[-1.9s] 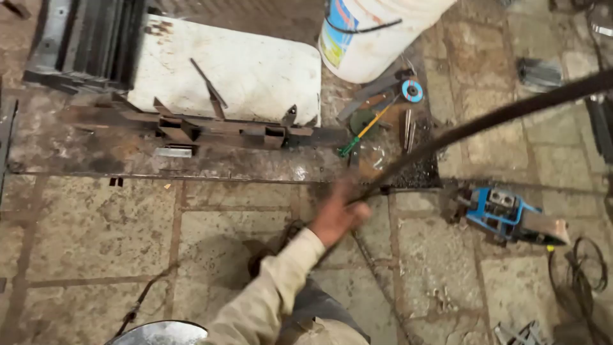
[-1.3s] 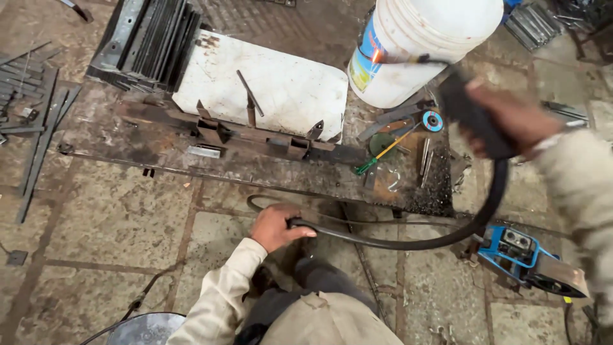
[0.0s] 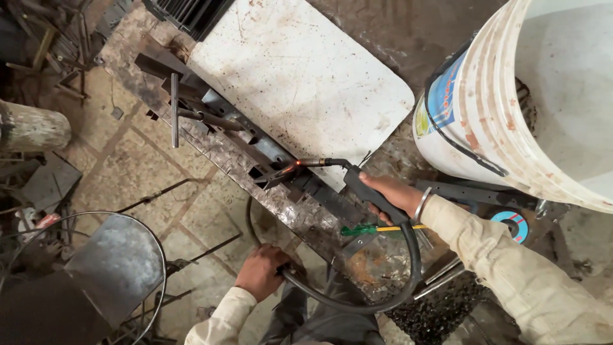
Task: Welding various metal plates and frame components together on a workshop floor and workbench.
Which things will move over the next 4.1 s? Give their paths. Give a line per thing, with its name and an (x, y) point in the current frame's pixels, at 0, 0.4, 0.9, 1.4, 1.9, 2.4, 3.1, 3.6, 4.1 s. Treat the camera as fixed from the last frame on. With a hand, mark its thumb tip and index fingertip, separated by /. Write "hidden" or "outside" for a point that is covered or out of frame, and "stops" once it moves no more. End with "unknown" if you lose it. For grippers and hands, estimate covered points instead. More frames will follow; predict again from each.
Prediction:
black welding torch with cable: (369, 194) (364, 194) (365, 195) (368, 190) (366, 194) (363, 195) (364, 202) (365, 204) (366, 207)
right hand: (363, 174)/(369, 199) (359, 175)/(363, 203) (357, 176)/(357, 202) (362, 170)/(365, 194) (357, 173)/(363, 196) (352, 176)/(355, 202) (354, 184)/(361, 206) (357, 186)/(362, 207) (359, 189)/(360, 207)

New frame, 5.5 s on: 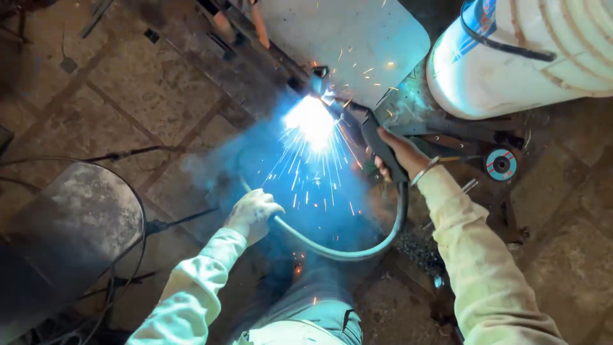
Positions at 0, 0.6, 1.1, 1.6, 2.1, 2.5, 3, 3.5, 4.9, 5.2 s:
black welding torch with cable: (378, 142) (389, 146) (333, 207) (314, 177) (315, 172) (312, 172) (310, 171) (309, 171) (305, 170) (304, 169)
left hand: (265, 222)/(279, 215) (276, 234)/(285, 224) (258, 225)/(263, 206) (309, 157)/(294, 135) (311, 159)/(291, 153) (309, 160)/(296, 151) (307, 162)/(293, 153) (306, 162)/(291, 145) stops
right hand: (384, 128)/(373, 153) (402, 134)/(379, 155) (351, 203)/(324, 205) (315, 178)/(306, 185) (318, 166)/(307, 172) (316, 166)/(305, 175) (313, 166)/(302, 174) (311, 166)/(301, 174) stops

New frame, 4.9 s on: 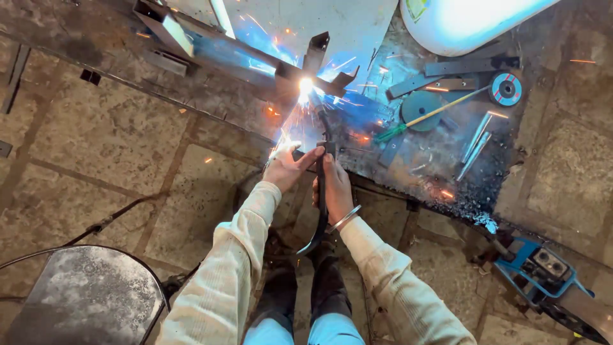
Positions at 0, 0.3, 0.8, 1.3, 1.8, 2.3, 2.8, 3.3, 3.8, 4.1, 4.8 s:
black welding torch with cable: (325, 161) (322, 161) (322, 161) (346, 205) (572, 83) outside (291, 16) (261, 56) (251, 39) (251, 43) (254, 63)
left hand: (320, 153)/(296, 142) (319, 152)/(297, 146) (318, 154)/(295, 146) (314, 168)/(294, 150) (425, 180)/(418, 124) (303, 30)/(324, 25) outside/(267, 4) (213, 27)/(241, 61) (213, 25)/(248, 52) (205, 24)/(245, 62) (217, 74)/(238, 89)
right hand: (330, 156)/(319, 169) (328, 155)/(317, 169) (328, 157)/(318, 164) (357, 199)/(336, 206) outside/(533, 55) outside outside/(286, 40) (259, 46)/(255, 71) (226, 47)/(248, 57) (234, 41)/(253, 65) (233, 53)/(253, 77)

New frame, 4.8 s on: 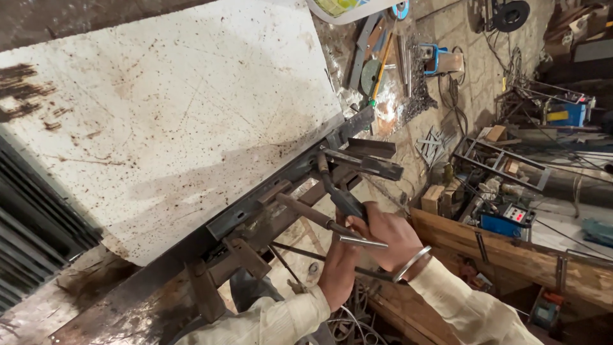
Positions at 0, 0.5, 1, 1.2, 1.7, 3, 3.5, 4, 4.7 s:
black welding torch with cable: (347, 203) (344, 202) (344, 202) (345, 202) (346, 202) (351, 203) (350, 202) (348, 201) (415, 243)
left hand: (355, 240)/(361, 227) (356, 234)/(360, 227) (350, 236)/(359, 236) (352, 235)/(356, 223) (353, 235)/(357, 219) (356, 238)/(351, 216) (358, 236)/(362, 222) (357, 234)/(363, 227) (412, 287)/(408, 244)
right hand: (350, 221)/(369, 216) (345, 220)/(365, 214) (344, 219)/(365, 214) (346, 219)/(365, 212) (348, 218)/(365, 211) (353, 217)/(371, 212) (354, 216)/(372, 212) (352, 213)/(370, 208) (423, 250)/(406, 238)

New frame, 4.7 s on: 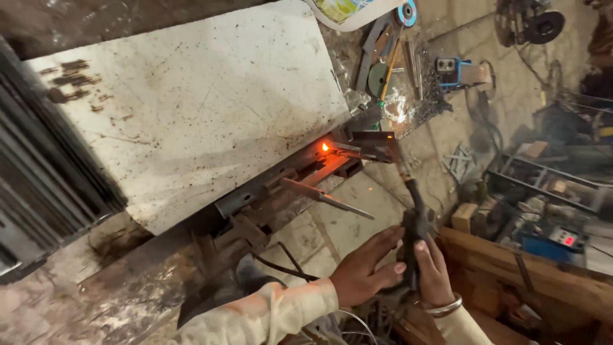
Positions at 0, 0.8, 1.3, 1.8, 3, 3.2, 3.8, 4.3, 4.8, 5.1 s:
black welding torch with cable: (414, 235) outside (529, 196) (497, 193) (204, 185) (203, 129) (127, 160) (126, 194) stops
short steel rod: (417, 75) (417, 75) (423, 87) (432, 106) outside outside outside outside (239, 263) (245, 256)
small grey metal channel piece: hidden (240, 258) (240, 258) (240, 258) (240, 258) (240, 258) (240, 258) (240, 258) (240, 258) (248, 245)
left hand: (401, 269)/(400, 229) (436, 227)/(422, 209) (427, 103)/(414, 104) (428, 114)/(416, 120) outside outside outside outside (242, 262)/(244, 247) (247, 261)/(248, 247)
right hand: (421, 241)/(406, 231) (612, 304)/(583, 290) (519, 208)/(510, 198) (490, 206)/(476, 202) (210, 212)/(224, 162) (202, 148)/(226, 122) (116, 187)/(151, 147) (127, 238)/(150, 208) (223, 268)/(241, 259) (228, 234)/(252, 228)

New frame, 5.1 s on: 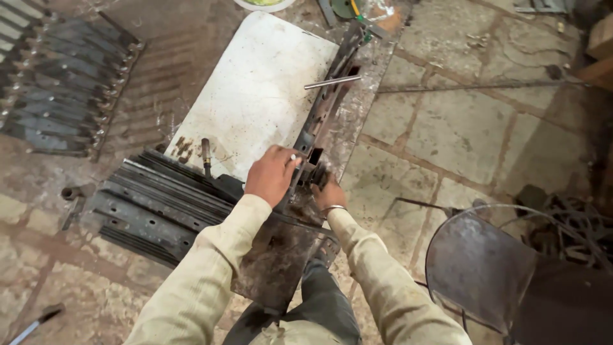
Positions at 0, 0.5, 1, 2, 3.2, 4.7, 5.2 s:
black welding torch with cable: (230, 186) (230, 186) (230, 186) (230, 186) (250, 208) (321, 222) (318, 221)
short steel rod: (292, 158) (283, 146) (304, 152) (298, 156) hidden hidden hidden
small grey metal channel piece: (323, 177) (320, 174) (346, 215) (301, 152) (310, 156) (319, 148) (318, 148)
left hand: (296, 161)/(294, 155) (292, 144)/(290, 138) (310, 159)/(306, 148) (308, 165)/(304, 151) (305, 169)/(297, 158) (312, 168)/(307, 155) (312, 169)/(306, 155)
right hand: (312, 185)/(327, 173) (313, 182)/(329, 174) (352, 221)/(351, 213) (312, 149)/(319, 140) (239, 217)/(248, 202) (317, 225)/(315, 233) (314, 222)/(312, 231)

